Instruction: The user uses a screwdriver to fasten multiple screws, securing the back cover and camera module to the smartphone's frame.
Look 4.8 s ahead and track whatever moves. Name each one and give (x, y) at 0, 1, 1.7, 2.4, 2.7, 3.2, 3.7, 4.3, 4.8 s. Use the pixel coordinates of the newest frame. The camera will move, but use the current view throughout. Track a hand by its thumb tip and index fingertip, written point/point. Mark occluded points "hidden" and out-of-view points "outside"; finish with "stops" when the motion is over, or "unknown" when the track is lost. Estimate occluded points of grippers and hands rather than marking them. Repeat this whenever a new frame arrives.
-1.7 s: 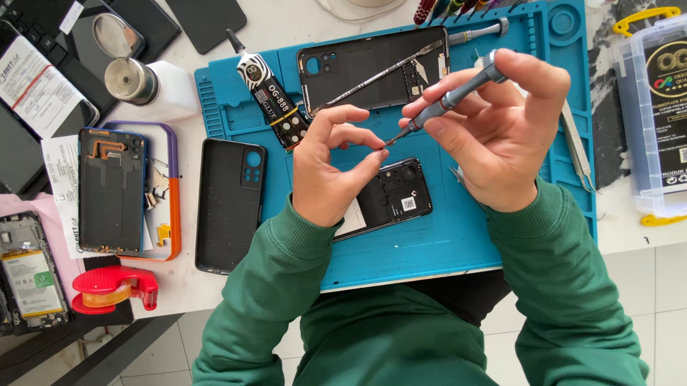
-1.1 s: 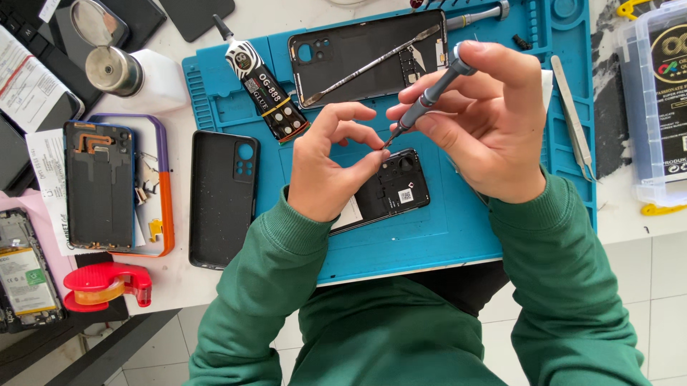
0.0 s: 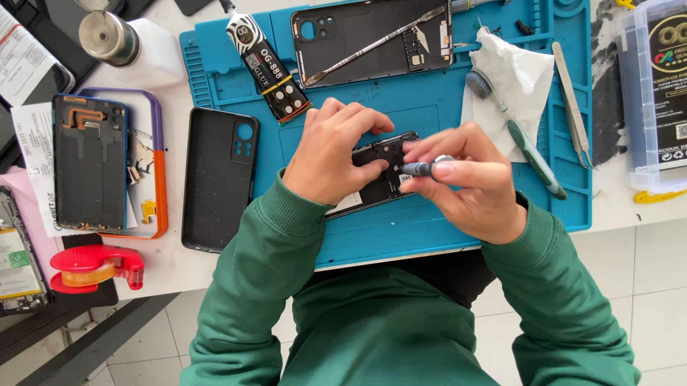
blue-grey precision screwdriver: (421, 168) (424, 173) (423, 179) outside outside outside outside outside (478, 23)
small silver scalpel blade: (420, 38) (420, 38) (420, 38) (420, 38) (420, 38) (420, 38) (420, 38) (423, 37) (385, 69)
left hand: (381, 163)/(387, 133) (381, 162)/(386, 133) (383, 161)/(386, 134) (386, 115)/(359, 66) (384, 110)/(349, 49) (382, 109)/(352, 58) (326, 106)/(341, 91) (335, 106)/(349, 94) (383, 101)/(369, 71)
right hand: (409, 185)/(444, 168) (420, 186)/(438, 185) (422, 183)/(427, 187) outside outside outside (491, 5)/outside (491, 6)/outside (466, 36)/outside

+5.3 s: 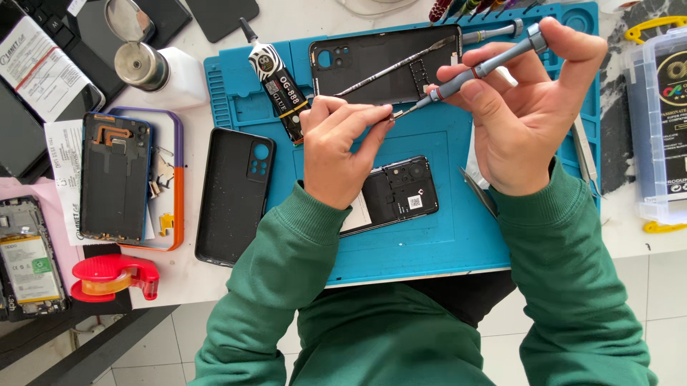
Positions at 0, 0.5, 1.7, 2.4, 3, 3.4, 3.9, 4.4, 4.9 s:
blue-grey precision screwdriver: (477, 72) (480, 69) (497, 65) (478, 80) (476, 85) (472, 92) (515, 170) (472, 188) (448, 199)
small silver scalpel blade: (391, 115) hidden (336, 130) stops
left hand: (391, 121)/(390, 109) (376, 118)/(373, 105) (369, 128)/(365, 115) (397, 134)/(387, 134) (396, 130)/(386, 135) (397, 133)/(382, 139) (409, 189)/(402, 159) (409, 199)/(406, 159) (409, 198)/(407, 159)
right hand: (467, 82)/(541, 39) (472, 80)/(547, 37) (490, 71)/(571, 29) (474, 89)/(547, 42) (469, 96)/(546, 58) (459, 106)/(539, 65) (505, 184)/(583, 162) (464, 201)/(510, 189) (430, 214)/(460, 205)

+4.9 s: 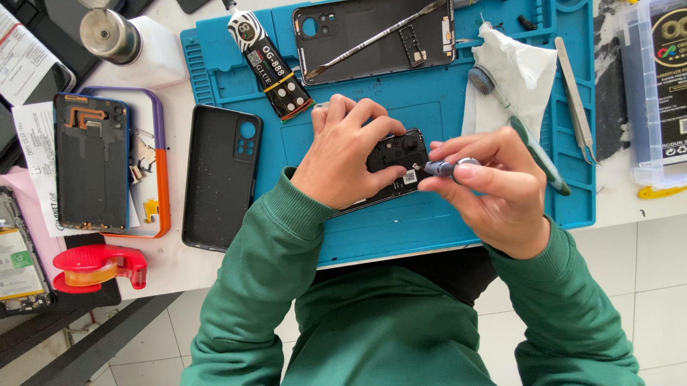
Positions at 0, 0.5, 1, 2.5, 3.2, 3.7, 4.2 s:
blue-grey precision screwdriver: (445, 168) (449, 170) (446, 172) (452, 189) (453, 179) (512, 146) (485, 130)
left hand: (404, 173)/(401, 132) (404, 173)/(399, 133) (409, 171)/(401, 129) (408, 172)/(402, 130) (407, 171)/(404, 130) (386, 179)/(383, 139) (388, 190)/(362, 139)
right hand: (427, 186)/(459, 172) (457, 186)/(479, 172) (458, 180)/(464, 181) (453, 191)/(462, 203) (455, 180)/(458, 197) (493, 151)/(561, 129) (481, 129)/(479, 124)

